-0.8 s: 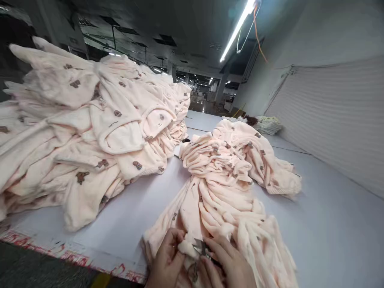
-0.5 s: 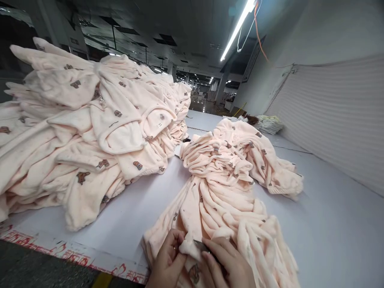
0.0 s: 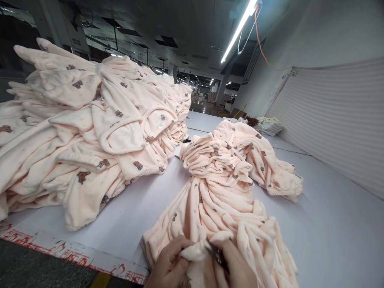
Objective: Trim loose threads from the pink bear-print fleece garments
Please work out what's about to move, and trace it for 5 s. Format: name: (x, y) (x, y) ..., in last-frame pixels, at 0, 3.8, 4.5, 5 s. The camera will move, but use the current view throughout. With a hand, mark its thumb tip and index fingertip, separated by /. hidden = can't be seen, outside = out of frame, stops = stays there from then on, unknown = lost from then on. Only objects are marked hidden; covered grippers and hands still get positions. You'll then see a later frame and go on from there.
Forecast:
black thread snips: hidden (202, 248) (195, 253) (202, 252)
pink bear-print fleece garment: (197, 250) (183, 249) (189, 235) (189, 234)
left hand: (192, 249)/(194, 243) (166, 264)/(171, 246) (184, 247)/(178, 244) (184, 248)/(180, 244)

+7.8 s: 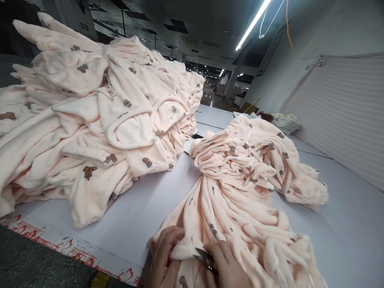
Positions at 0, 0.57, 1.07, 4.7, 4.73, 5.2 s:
black thread snips: hidden (208, 246) (191, 242) outside outside outside
pink bear-print fleece garment: (189, 256) (192, 257) (180, 238) hidden hidden hidden
pink bear-print fleece garment: hidden hidden hidden (253, 209) (253, 209) (277, 223)
left hand: (182, 251)/(185, 240) (185, 232)/(199, 241) (150, 247)/(154, 232) (242, 234)/(242, 216) (240, 234)/(238, 216) (302, 249)/(293, 247)

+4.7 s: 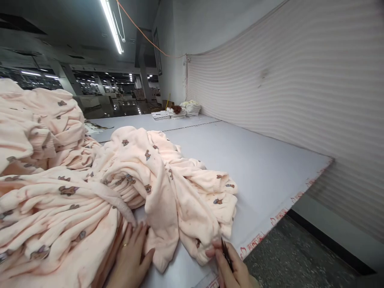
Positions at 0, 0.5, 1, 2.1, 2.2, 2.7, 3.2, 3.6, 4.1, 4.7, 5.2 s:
black thread snips: (226, 254) (194, 265) (218, 245) (196, 275) (200, 280) (204, 273) (208, 266) (207, 251) (219, 240) (207, 241) (208, 243)
pink bear-print fleece garment: (160, 208) (169, 209) (180, 218) (171, 228) (172, 227) (173, 226) (172, 225) (147, 214) (164, 212) (167, 216) (170, 220)
left hand: (151, 244)/(150, 225) (172, 225)/(174, 225) unknown
right hand: (210, 250)/(206, 248) (184, 266)/(184, 243) (207, 241)/(206, 238) (194, 283)/(189, 265) (195, 285)/(190, 266) (200, 279)/(195, 259) (205, 268)/(199, 259) (220, 262)/(207, 234) (211, 238)/(207, 238) (209, 242)/(204, 229) (204, 248)/(199, 235)

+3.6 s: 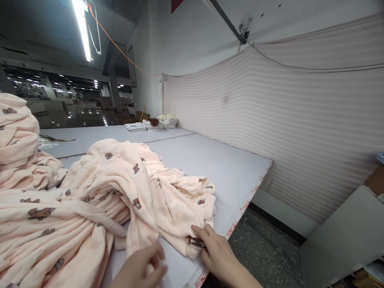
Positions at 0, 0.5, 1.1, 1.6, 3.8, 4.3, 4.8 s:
black thread snips: (197, 242) (206, 229) (198, 230) (198, 231) (204, 222) (205, 231) (196, 236)
pink bear-print fleece garment: (141, 220) (157, 216) (161, 219) (164, 221) (129, 212) stops
left hand: (161, 266)/(161, 266) (184, 241)/(182, 233) (174, 240)/(172, 226) (175, 226)/(182, 229) unknown
right hand: (208, 248)/(196, 228) (200, 228)/(197, 230) (199, 230)/(194, 221) (196, 235)/(190, 227) (195, 222)/(192, 219) (201, 227)/(198, 216) (199, 238)/(193, 230)

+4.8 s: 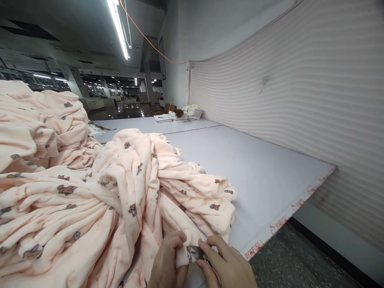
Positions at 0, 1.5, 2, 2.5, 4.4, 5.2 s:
black thread snips: (198, 254) (197, 251) (205, 252) (206, 247) (224, 218) (224, 230)
pink bear-print fleece garment: (181, 236) (177, 233) (179, 236) (183, 248) (165, 226) (165, 226)
left hand: (179, 257)/(183, 249) (171, 255)/(177, 259) (181, 253)/(185, 242) (182, 233)/(184, 231) unknown
right hand: (202, 258)/(196, 244) (192, 254)/(186, 246) (204, 244)/(201, 237) (203, 251)/(195, 239) (233, 222)/(222, 210) (227, 230)/(219, 223)

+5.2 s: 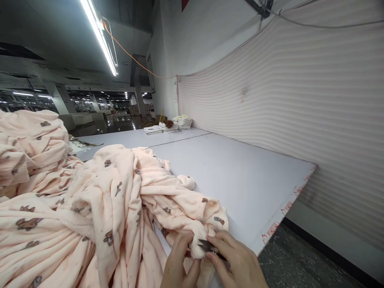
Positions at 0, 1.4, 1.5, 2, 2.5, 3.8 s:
black thread snips: (210, 248) (206, 254) (202, 257) (220, 235) (204, 254) (203, 243)
pink bear-print fleece garment: (187, 230) (189, 233) (190, 233) (194, 234) (180, 238) (176, 221)
left hand: (197, 254)/(199, 241) (176, 226)/(198, 225) (173, 225)/(200, 224) (181, 226)/(201, 224) (175, 249)/(174, 251) (178, 233)/(178, 227)
right hand: (213, 248)/(205, 240) (209, 259)/(201, 244) (210, 261)/(201, 248) (212, 241)/(208, 228) (202, 262)/(195, 246) (195, 242)/(194, 227)

